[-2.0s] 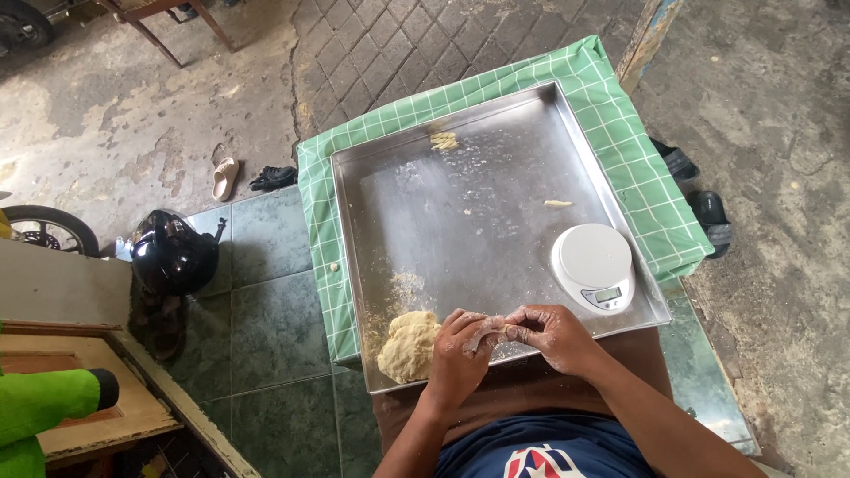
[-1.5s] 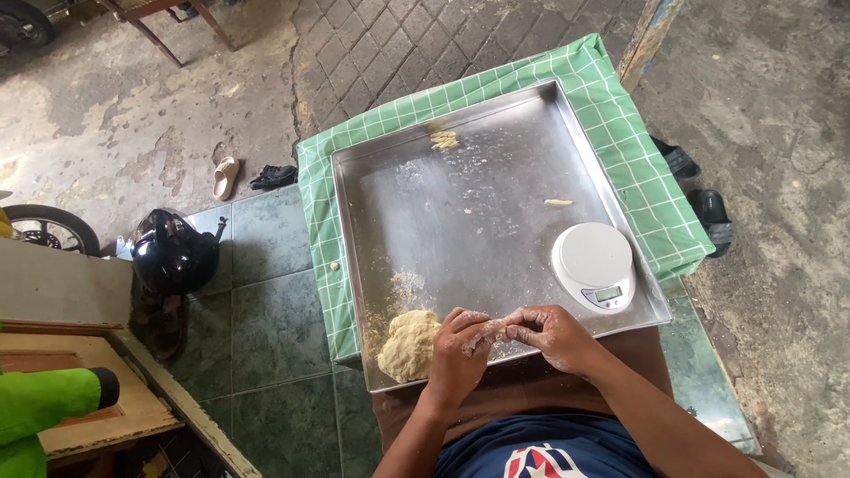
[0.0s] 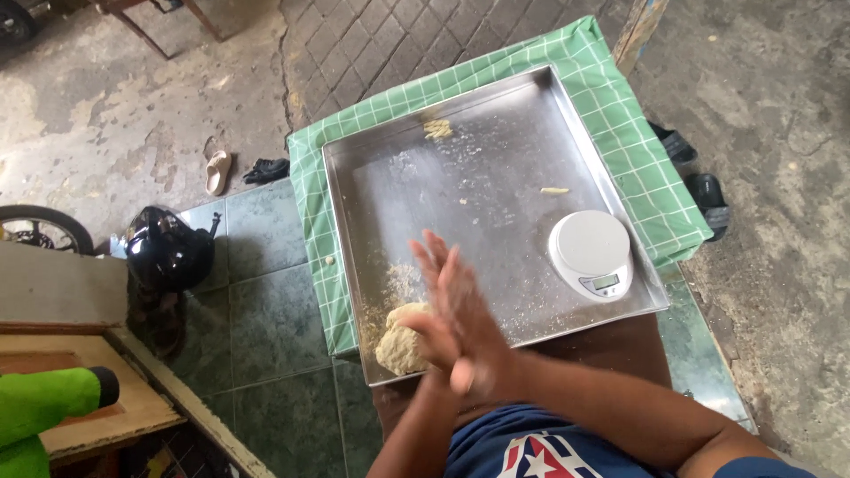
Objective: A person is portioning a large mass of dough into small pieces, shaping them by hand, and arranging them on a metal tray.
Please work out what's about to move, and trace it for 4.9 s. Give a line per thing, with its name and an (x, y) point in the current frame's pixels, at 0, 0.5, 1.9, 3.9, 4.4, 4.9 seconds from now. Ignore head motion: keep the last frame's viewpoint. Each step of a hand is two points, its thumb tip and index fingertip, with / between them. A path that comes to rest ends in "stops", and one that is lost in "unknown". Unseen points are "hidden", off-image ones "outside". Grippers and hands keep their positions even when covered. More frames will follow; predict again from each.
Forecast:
left hand: (421, 290)/(429, 237) (405, 321)/(412, 234) (417, 332)/(420, 238) (414, 299)/(421, 256) (427, 301)/(451, 286) (443, 357)/(450, 267)
right hand: (462, 352)/(454, 270) (507, 359)/(473, 240) (436, 315)/(443, 248) (437, 322)/(459, 218) (443, 319)/(453, 211) (431, 298)/(447, 208)

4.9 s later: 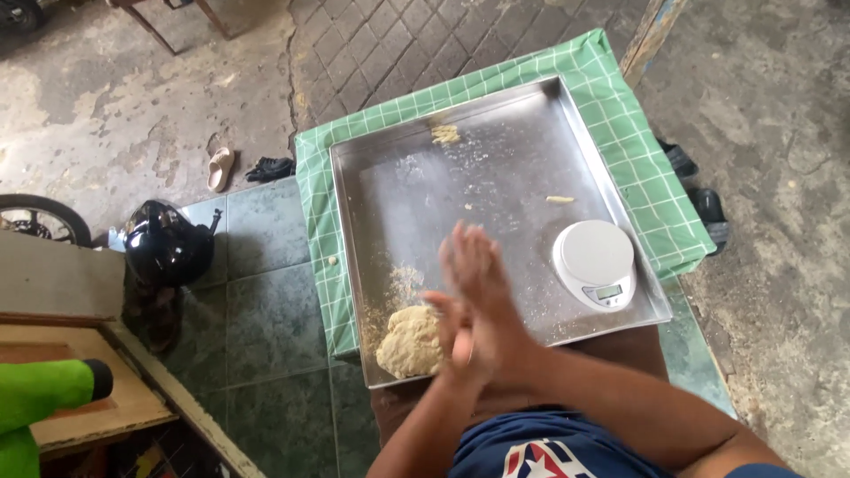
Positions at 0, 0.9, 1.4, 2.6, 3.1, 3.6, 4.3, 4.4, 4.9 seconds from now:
small strip of dough: hidden (434, 301) (440, 304) (426, 309) (428, 306) (431, 302) (463, 285) (467, 283) (484, 274)
left hand: (452, 362)/(462, 271) (378, 278)/(428, 214) (389, 311)/(413, 228) (370, 303)/(393, 224) (412, 323)/(419, 237) (367, 287)/(403, 214) (360, 296)/(403, 221) (352, 293)/(392, 218) (453, 274)/(454, 258)
right hand: (441, 302)/(460, 212) (439, 385)/(441, 300) (456, 383)/(442, 289) (450, 393)/(430, 303) (454, 381)/(434, 286) (452, 392)/(437, 292) (431, 360)/(430, 306) (433, 355)/(431, 322) (481, 288)/(482, 273)

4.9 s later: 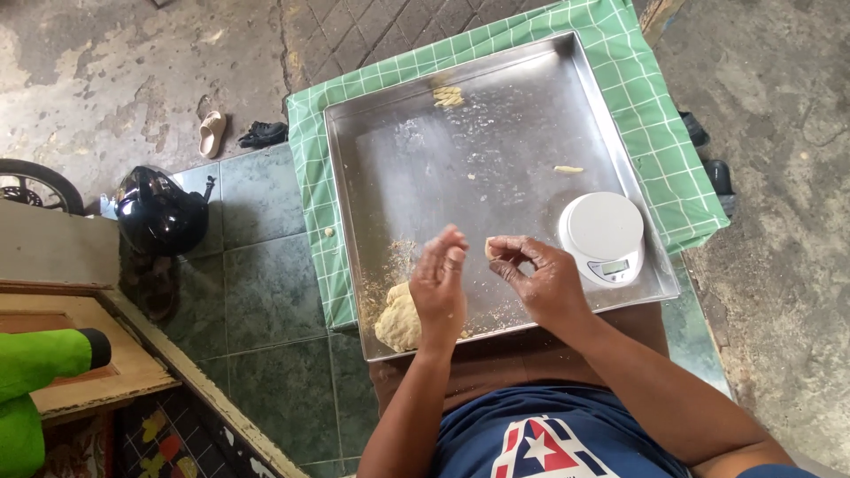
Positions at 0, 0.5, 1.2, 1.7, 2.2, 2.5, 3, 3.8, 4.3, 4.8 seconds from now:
small strip of dough: (490, 250) (491, 262) (491, 268) (493, 266) (499, 263) (500, 269) (501, 270) (500, 272) (499, 274) (492, 275)
left hand: (457, 249)/(458, 232) (486, 267)/(486, 257) (487, 272)/(487, 266) (477, 267)/(480, 267) (494, 269)/(496, 267) (493, 272)/(493, 271) (488, 273)/(488, 274) (489, 276)/(492, 275) (488, 277)/(491, 277) (488, 278)/(484, 272)
right hand: (487, 264)/(487, 249) (491, 269)/(496, 250) (499, 268)/(494, 242) (500, 271)/(503, 256) (504, 269)/(504, 257) (503, 270)/(501, 262) (509, 269)/(508, 266) (501, 277)/(503, 265) (505, 275)/(507, 272) (510, 273)/(505, 272)

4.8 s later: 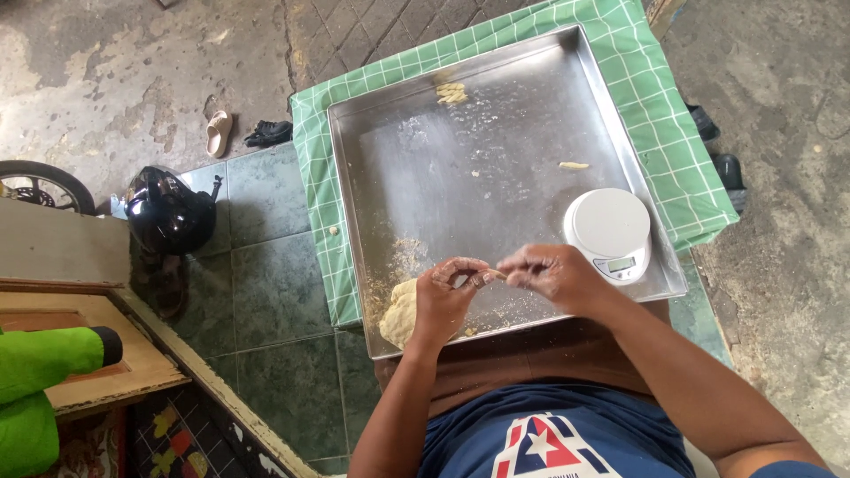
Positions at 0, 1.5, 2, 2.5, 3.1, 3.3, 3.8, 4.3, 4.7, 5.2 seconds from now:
small strip of dough: (495, 274) (485, 270) (478, 274) (485, 273) (485, 271) (485, 272) (485, 274) (479, 272) (473, 261) (477, 263)
left hand: (492, 276)/(487, 270) (481, 269)/(481, 264) (485, 271)/(479, 265) (485, 276)/(484, 266) (486, 273)/(483, 271) (486, 274)/(482, 270) (481, 270)/(473, 266) (473, 263)/(466, 259) (472, 266)/(462, 260) (477, 268)/(470, 257)
right hand: (513, 271)/(508, 270) (489, 273)/(488, 268) (478, 281)/(488, 268) (485, 277)/(492, 268) (488, 273)/(486, 263) (484, 277)/(486, 266) (490, 271)/(482, 262) (471, 288)/(482, 272) (486, 255)/(482, 257) (483, 253)/(483, 256)

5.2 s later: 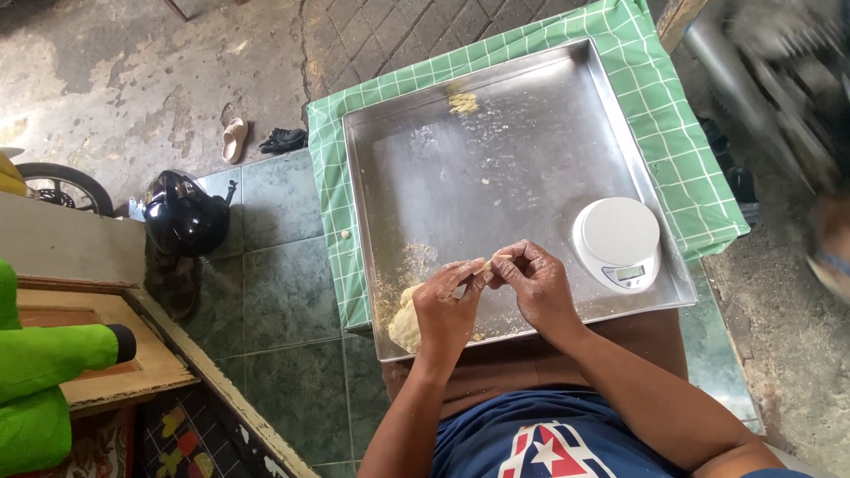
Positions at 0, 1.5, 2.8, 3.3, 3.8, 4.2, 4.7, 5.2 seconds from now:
left hand: (487, 272)/(480, 261) (481, 270)/(474, 265) (474, 261)/(471, 269) (476, 266)/(470, 268) (475, 269)/(470, 263) (473, 269)/(470, 264) stops
right hand: (494, 257)/(494, 261) (487, 283)/(477, 273) (486, 286)/(488, 269) (496, 263)/(490, 263) (494, 264)/(495, 263) (489, 270)/(492, 268) (477, 288)/(482, 273) (486, 276)/(483, 271)

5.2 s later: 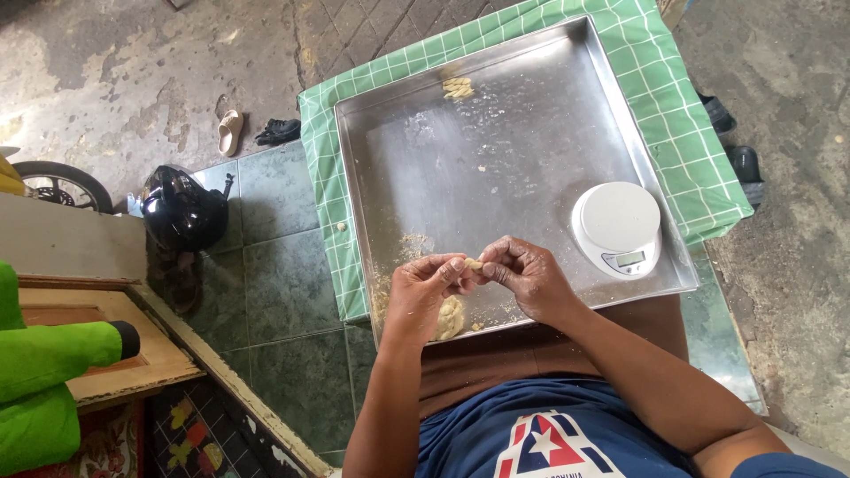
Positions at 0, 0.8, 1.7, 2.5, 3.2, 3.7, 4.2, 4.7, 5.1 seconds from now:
small strip of dough: (474, 264) (474, 263) (475, 263) (472, 265) (477, 258) (480, 234) (466, 111) (460, 88) (459, 93)
left hand: (462, 260)/(464, 258) (470, 268)/(462, 261) (470, 266)/(466, 263) (463, 259)/(464, 265) (461, 262)/(463, 257) (461, 244)/(467, 233) (444, 124)/(452, 122) (447, 97)/(447, 97) (448, 99)/(446, 95)
right hand: (482, 266)/(479, 261) (477, 277)/(481, 258) (485, 261)/(485, 257) (480, 264)/(481, 263) (486, 266)/(485, 252) (496, 230)/(496, 227) (480, 106)/(479, 105) (473, 92)/(475, 91) (470, 91)/(474, 87)

